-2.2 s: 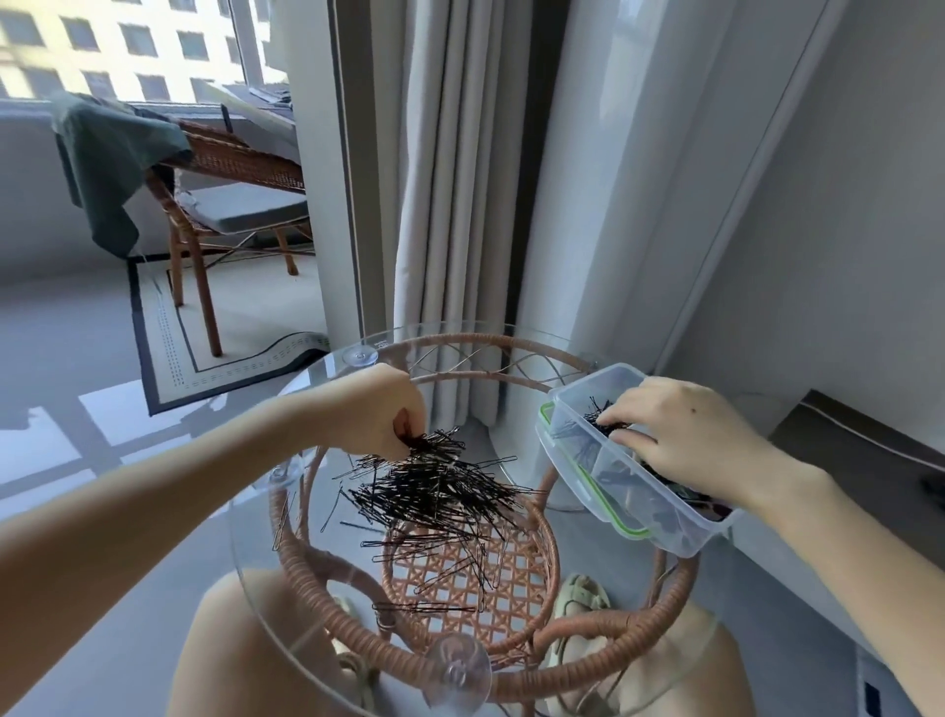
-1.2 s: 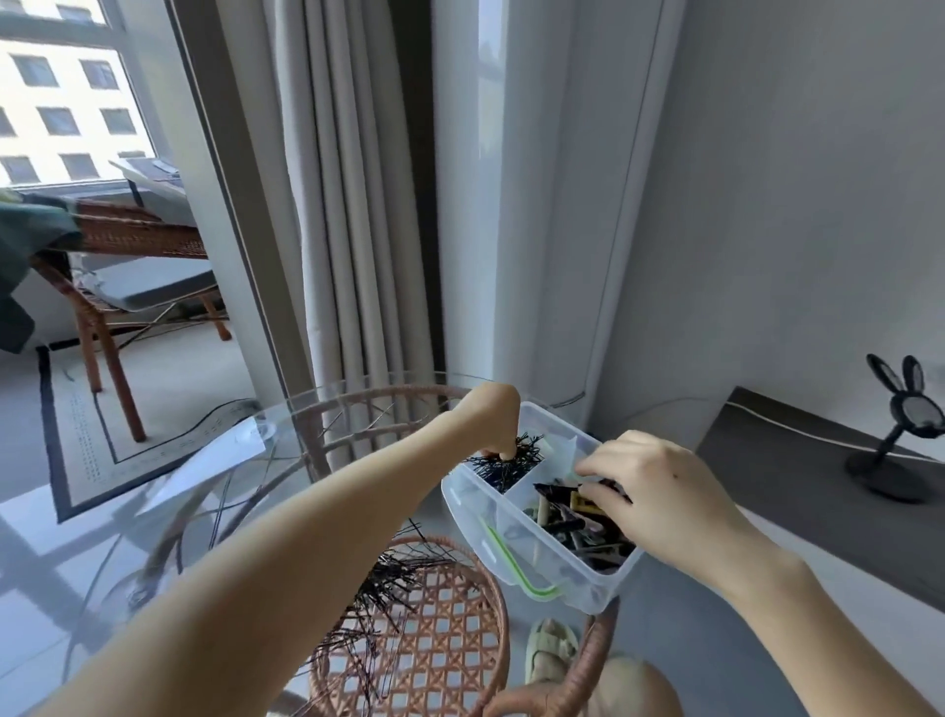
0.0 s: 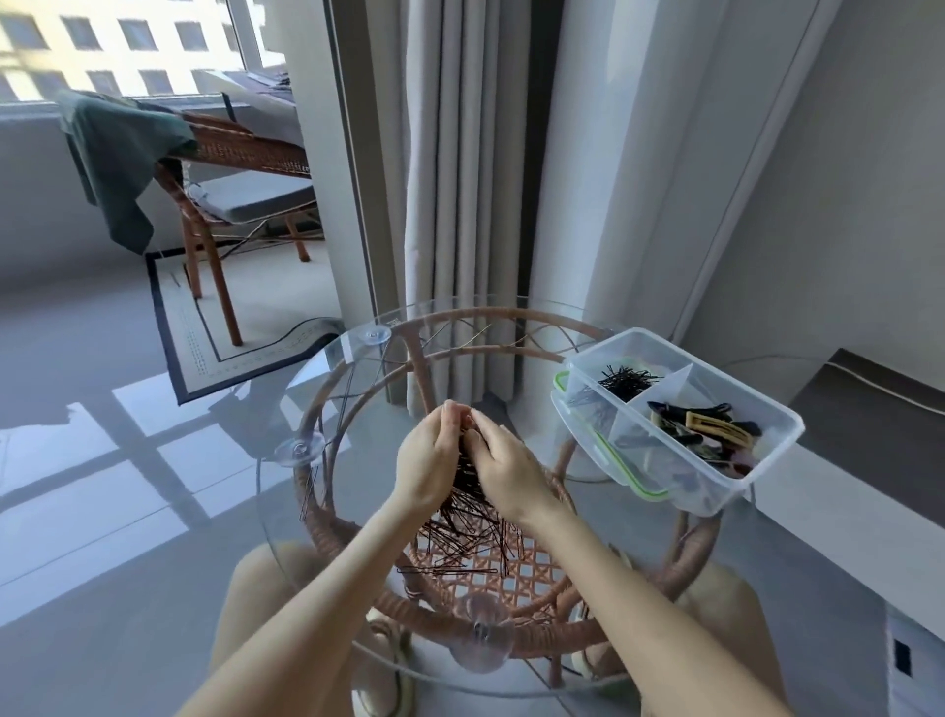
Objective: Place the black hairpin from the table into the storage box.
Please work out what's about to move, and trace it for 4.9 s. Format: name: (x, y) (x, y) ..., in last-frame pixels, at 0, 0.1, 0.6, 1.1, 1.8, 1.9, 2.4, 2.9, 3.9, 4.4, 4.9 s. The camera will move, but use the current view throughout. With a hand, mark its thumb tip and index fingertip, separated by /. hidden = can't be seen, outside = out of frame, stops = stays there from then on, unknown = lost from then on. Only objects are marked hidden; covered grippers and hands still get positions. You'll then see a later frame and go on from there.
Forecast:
bunch of black hairpins: (465, 503) (457, 499) (458, 488) (459, 489) (477, 488) (474, 491) (470, 492) (464, 489) (464, 497) (452, 485) (468, 487)
left hand: (453, 400)/(478, 414) (437, 400)/(468, 414) (451, 435)/(468, 434) (448, 528)/(456, 442) (474, 498)/(479, 433) (475, 495)/(484, 432) (466, 493)/(483, 440) (458, 487)/(473, 415) (434, 529)/(448, 438) (441, 498)/(449, 465) (447, 513)/(462, 459)
right hand: (468, 425)/(457, 404) (453, 454)/(460, 416) (443, 500)/(458, 451) (475, 502)/(483, 459) (524, 436)/(517, 428) (537, 421)/(528, 414) (644, 319)/(639, 314) (616, 384)/(600, 378) (505, 572)/(502, 451) (476, 484)/(473, 470) (510, 440)/(504, 435)

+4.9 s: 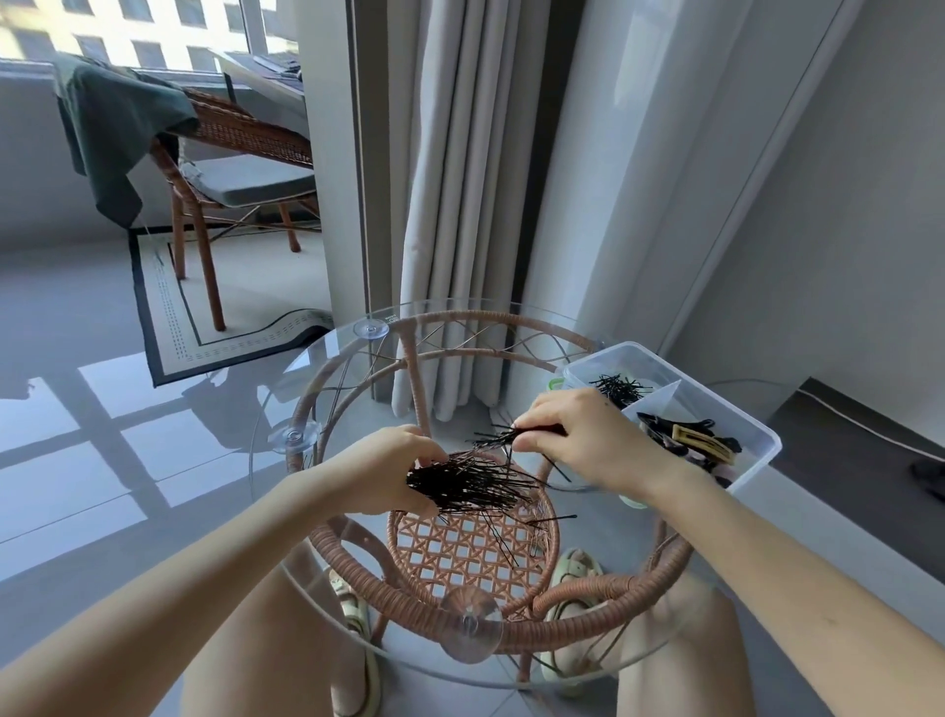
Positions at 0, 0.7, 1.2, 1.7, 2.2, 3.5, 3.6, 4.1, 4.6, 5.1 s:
bunch of black hairpins: (467, 482) (479, 481) (479, 483) (458, 483) (447, 481) (463, 475) (463, 475) (463, 475) (471, 478) (469, 488)
left hand: (441, 507)/(457, 456) (457, 494)/(474, 453) (459, 487)/(462, 477) (469, 443)/(462, 435) (470, 386)/(456, 392) (610, 338)/(594, 347) (630, 340)/(612, 351) (609, 356)/(607, 350) (439, 440)/(430, 422) (430, 417)/(446, 406)
right hand: (510, 439)/(503, 434) (613, 382)/(613, 381) (594, 361)/(592, 348) (485, 520)/(504, 442) (495, 475)/(496, 469) (663, 337)/(643, 341) (685, 337)/(662, 340) (635, 429)/(618, 411) (515, 450)/(526, 425) (481, 446)/(464, 431)

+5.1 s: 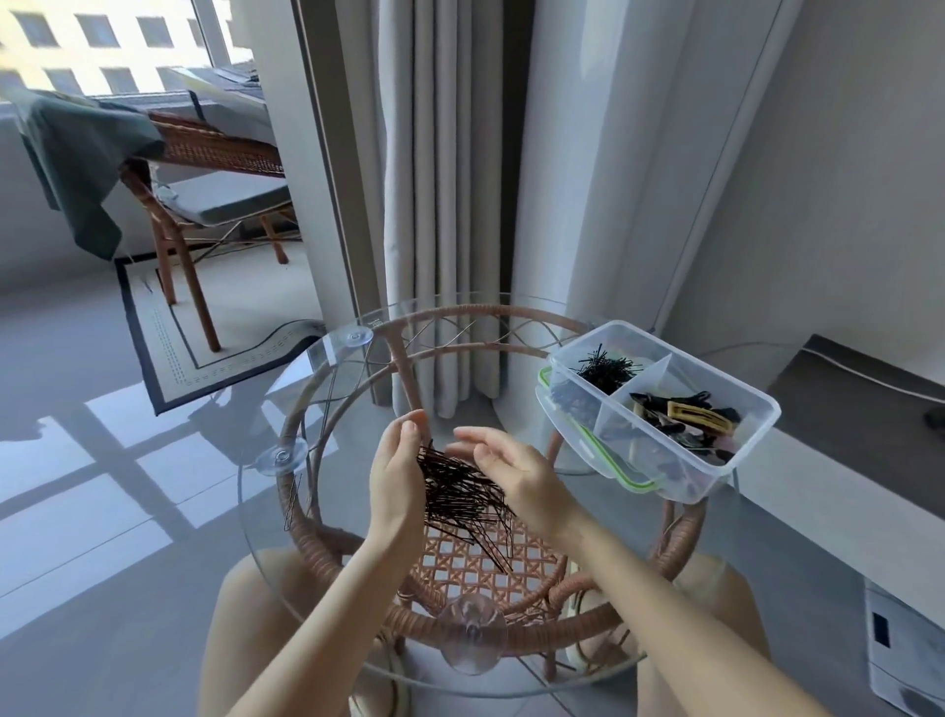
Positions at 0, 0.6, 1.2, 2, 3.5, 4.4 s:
bunch of black hairpins: (461, 492) (444, 489) (449, 486) (464, 486) (424, 394) (605, 322)
left hand: (415, 423)/(432, 410) (452, 521)/(466, 448) (436, 510)/(454, 442) (449, 489)/(457, 473) (426, 410)/(425, 405) (595, 335)/(594, 338)
right hand: (469, 448)/(452, 434) (454, 488)/(451, 460) (490, 455)/(484, 451) (573, 352)/(583, 360) (514, 416)/(505, 403) (681, 316)/(653, 322)

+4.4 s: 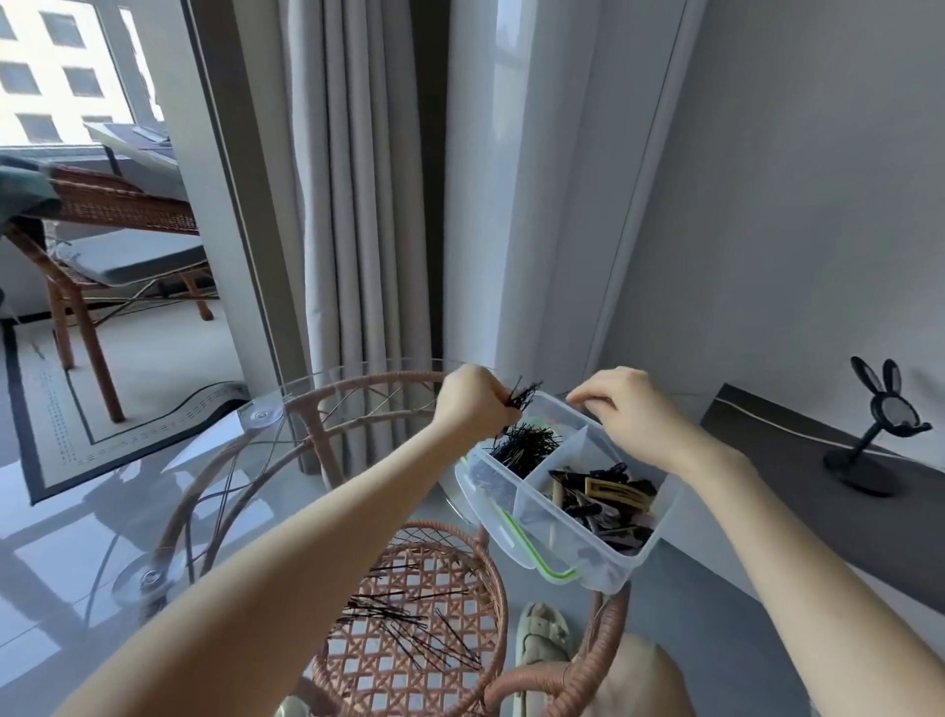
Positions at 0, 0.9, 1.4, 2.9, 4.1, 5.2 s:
bunch of black hairpins: (517, 399) (349, 617) (347, 612) (328, 624) (328, 588) (397, 478)
left hand: (509, 411)/(509, 414) (266, 616)/(247, 573) (323, 621)/(328, 589) (322, 622)/(339, 579) (321, 603)/(309, 602) (409, 464)/(404, 475)
right hand: (590, 391)/(565, 397) (405, 688)/(460, 572) (366, 592)/(364, 590) (398, 526)/(395, 528) outside/(405, 588) (502, 447)/(500, 459)

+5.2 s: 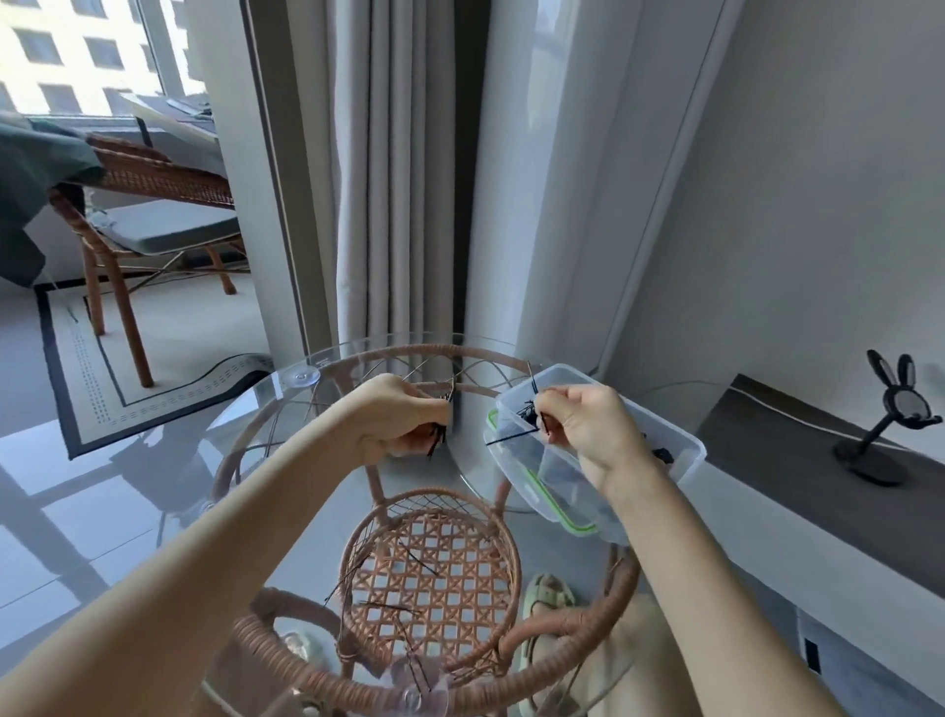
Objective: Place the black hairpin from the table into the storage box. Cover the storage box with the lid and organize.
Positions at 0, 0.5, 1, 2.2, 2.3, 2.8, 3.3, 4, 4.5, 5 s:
bunch of black hairpins: (440, 429) (550, 404) hidden (552, 413) stops
clear plastic storage box: (595, 454) (595, 454) (595, 454) (595, 454) (595, 454) (595, 454) (595, 454) (606, 452) (534, 481) (406, 561)
left hand: (450, 418)/(446, 427) (535, 388)/(536, 392) (445, 397)/(447, 409) (359, 592)/(378, 587) (389, 592)/(395, 588) (419, 629)/(417, 593) (415, 526)/(399, 541) (540, 392)/(538, 404) (429, 390)/(433, 399) (306, 478)/(308, 495)
right hand: (534, 408)/(534, 417) (559, 388)/(565, 385) (517, 414)/(523, 428) (469, 548)/(473, 559) (479, 553)/(482, 563) (512, 539)/(518, 554) (554, 386)/(558, 395) (655, 460)/(681, 426) (623, 465)/(617, 418) (534, 483)/(543, 442)

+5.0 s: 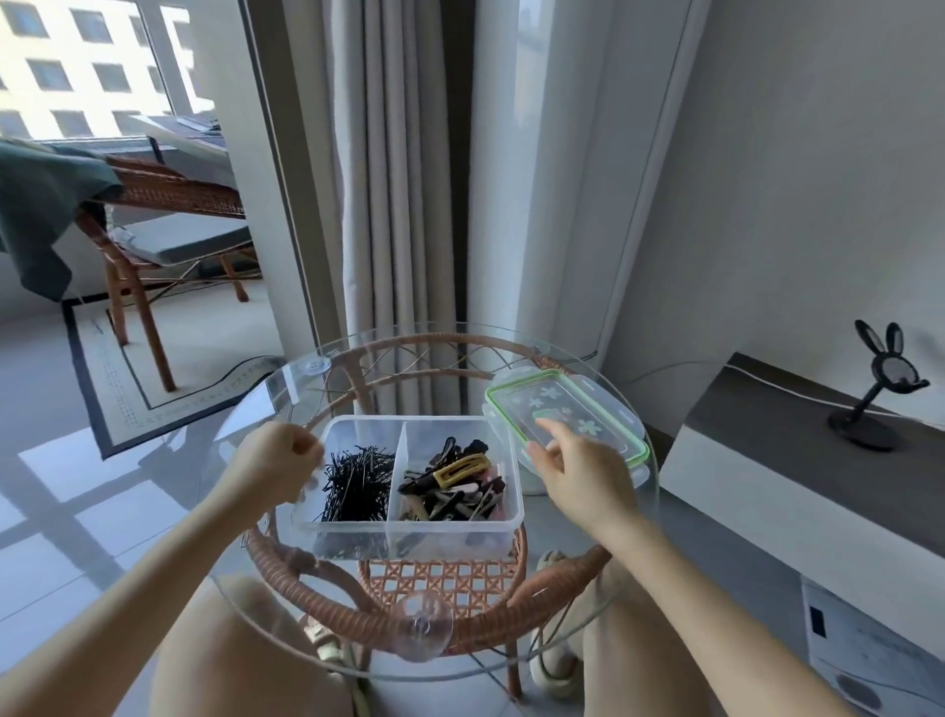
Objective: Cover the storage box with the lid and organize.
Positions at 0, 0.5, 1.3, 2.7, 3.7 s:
clear lid with green rim and flower print: (567, 418) (566, 404) (420, 417) (410, 466) (408, 460)
left hand: (322, 445)/(324, 461) (314, 436)/(311, 471) (330, 391)/(336, 405) (326, 458)/(316, 467) (336, 436)/(301, 496)
right hand: (525, 442)/(533, 408) (582, 447)/(589, 455) (531, 356)/(515, 378) (504, 399)/(518, 423) (497, 451)/(532, 505)

